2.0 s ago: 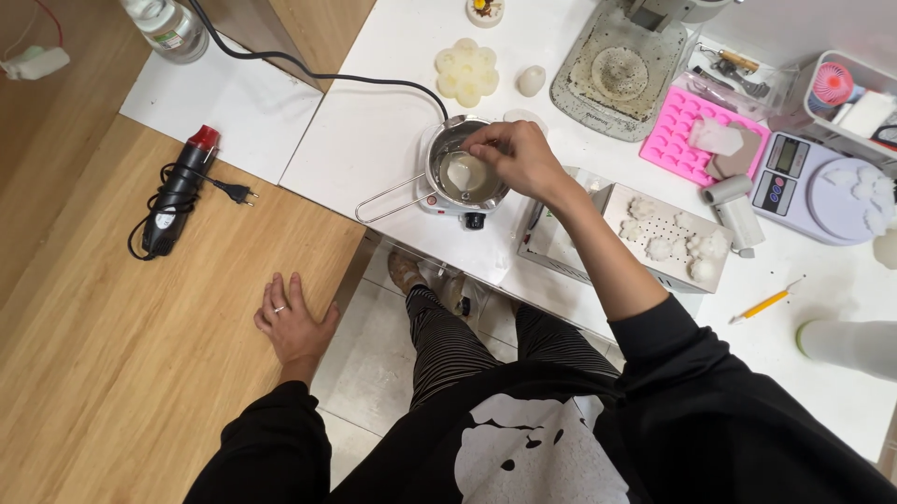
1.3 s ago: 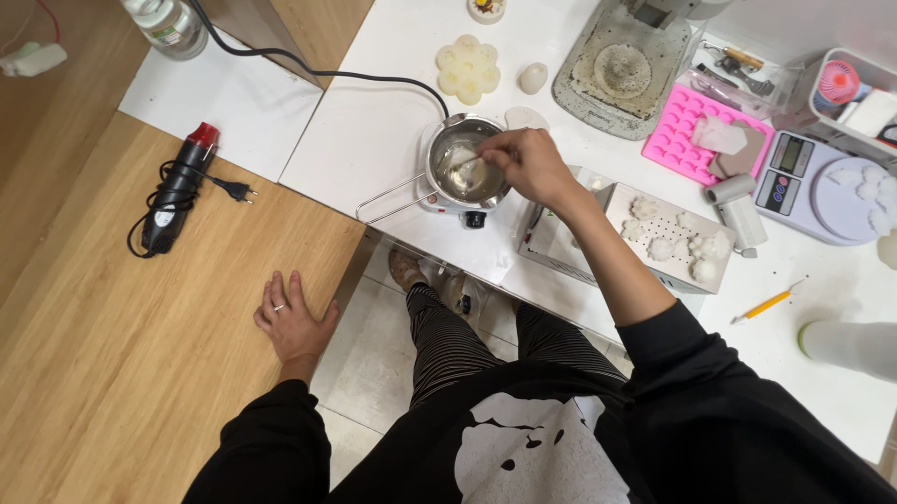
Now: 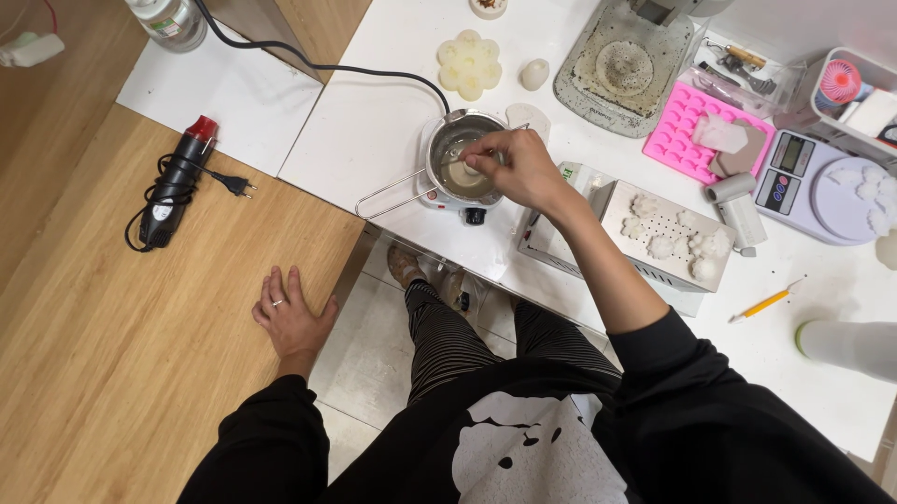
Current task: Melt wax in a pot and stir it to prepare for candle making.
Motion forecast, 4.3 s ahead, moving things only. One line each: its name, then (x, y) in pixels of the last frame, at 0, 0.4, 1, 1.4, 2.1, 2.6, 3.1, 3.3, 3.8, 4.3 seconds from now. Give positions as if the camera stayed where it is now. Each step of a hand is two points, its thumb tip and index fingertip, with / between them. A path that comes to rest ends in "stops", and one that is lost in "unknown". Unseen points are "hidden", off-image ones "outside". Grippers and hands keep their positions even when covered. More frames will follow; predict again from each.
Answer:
steel melting pot with wire handle: (469, 158) (469, 158) (469, 158) (469, 158) (469, 158) (469, 158) (469, 158) (469, 158) (469, 158) (447, 121)
small gold spoon: (462, 158) (479, 137) (498, 162) (720, 97) stops
egg-shaped translucent silicone mold: (534, 73) (534, 73) (534, 73) (534, 73) (534, 73) (606, 96) (781, 164) (733, 191) (690, 172) (693, 172)
left hand: (333, 301)/(293, 269) (334, 300)/(294, 269) (331, 300)/(292, 268) (370, 211)/(324, 167) (456, 180)/(433, 157) (471, 223)/(448, 201) (449, 174)/(422, 149) (443, 166)/(414, 141) (438, 156)/(411, 131) (452, 160)/(421, 161)
right hand: (470, 162)/(463, 158) (502, 139)/(492, 133) (517, 142)/(540, 129) (577, 196)/(577, 179) (621, 141)/(615, 115) (593, 115)/(612, 87) (744, 192)/(773, 150) (703, 212)/(724, 171) (666, 195)/(684, 151) (658, 199)/(683, 152)

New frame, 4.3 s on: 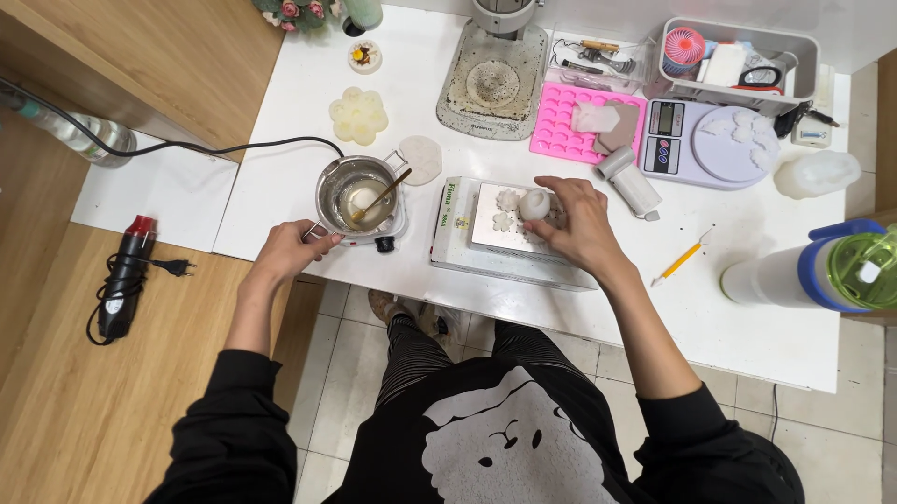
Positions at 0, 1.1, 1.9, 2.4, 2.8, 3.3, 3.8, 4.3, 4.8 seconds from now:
steel melting pot with wire handle: (356, 196) (398, 138) (492, 123) stops
small gold spoon: (381, 195) (428, 137) (515, 142) (548, 137) (548, 146) (555, 147) (561, 146) (564, 147) (568, 147)
egg-shaped translucent silicone mold: (534, 204) (522, 191) stops
left hand: (342, 239)/(321, 244) (378, 209)/(357, 227) (451, 190)/(420, 200) (447, 190)/(419, 200) (445, 189)/(418, 198) (451, 191)/(427, 198) (456, 194)/(432, 202) stops
right hand: (528, 230)/(537, 183) (538, 177)/(556, 133) (558, 136)/(546, 125) (596, 132)/(581, 125) (588, 141)/(573, 136) (592, 144)/(578, 139) stops

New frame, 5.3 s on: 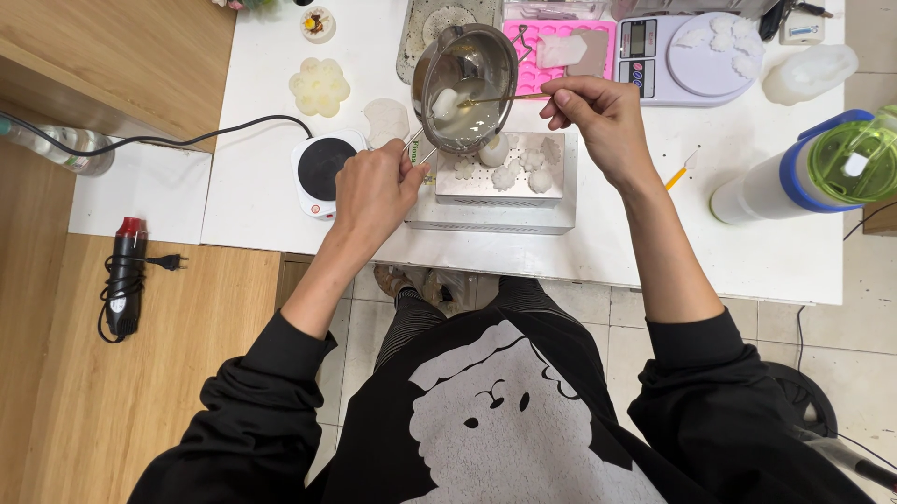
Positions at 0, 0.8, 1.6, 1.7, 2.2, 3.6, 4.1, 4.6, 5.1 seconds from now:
steel melting pot with wire handle: (465, 87) (453, 85) (392, 94) (383, 102) (301, 148) (319, 171) stops
small gold spoon: (505, 98) (501, 97) (457, 85) (439, 97) (329, 149) (342, 172) stops
grey handheld mini fan: (580, 128) (580, 128) (580, 128) (580, 128) (580, 128) (580, 128) (637, 116) (682, 495) outside
left hand: (424, 167)/(402, 176) (418, 167)/(393, 180) (372, 173)/(342, 194) (362, 181)/(333, 202) (298, 216)/(282, 238) (311, 234)/(266, 227) (301, 304)/(284, 297) (353, 305)/(345, 299) (378, 325)/(375, 322)
right hand: (559, 92)/(543, 88) (553, 87)/(538, 83) (513, 63)/(494, 62) (488, 75)/(471, 70) (399, 248)/(399, 226) (636, 156)/(661, 132) (636, 139)/(677, 108) (682, 253)/(674, 227) (704, 271)/(632, 258)

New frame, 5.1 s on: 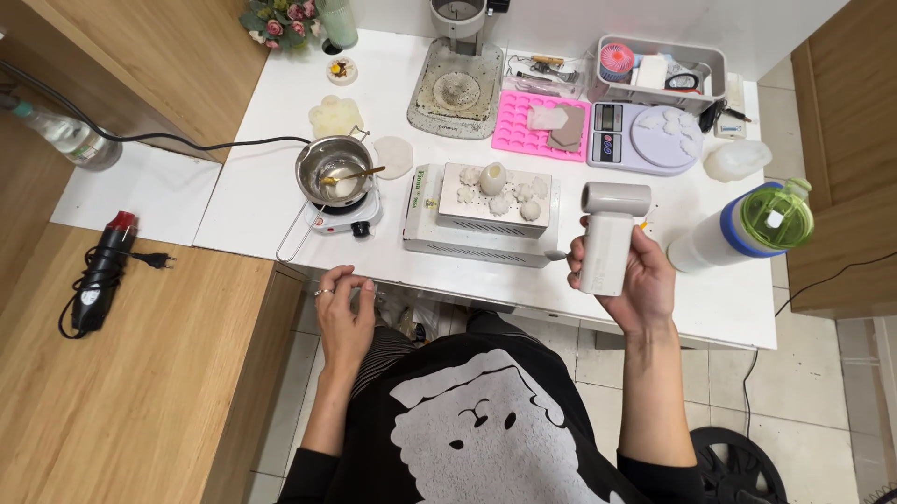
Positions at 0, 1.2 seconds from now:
grey handheld mini fan: (610, 235) (527, 229)
right hand: (638, 226)/(585, 219) (532, 269)/(559, 234)

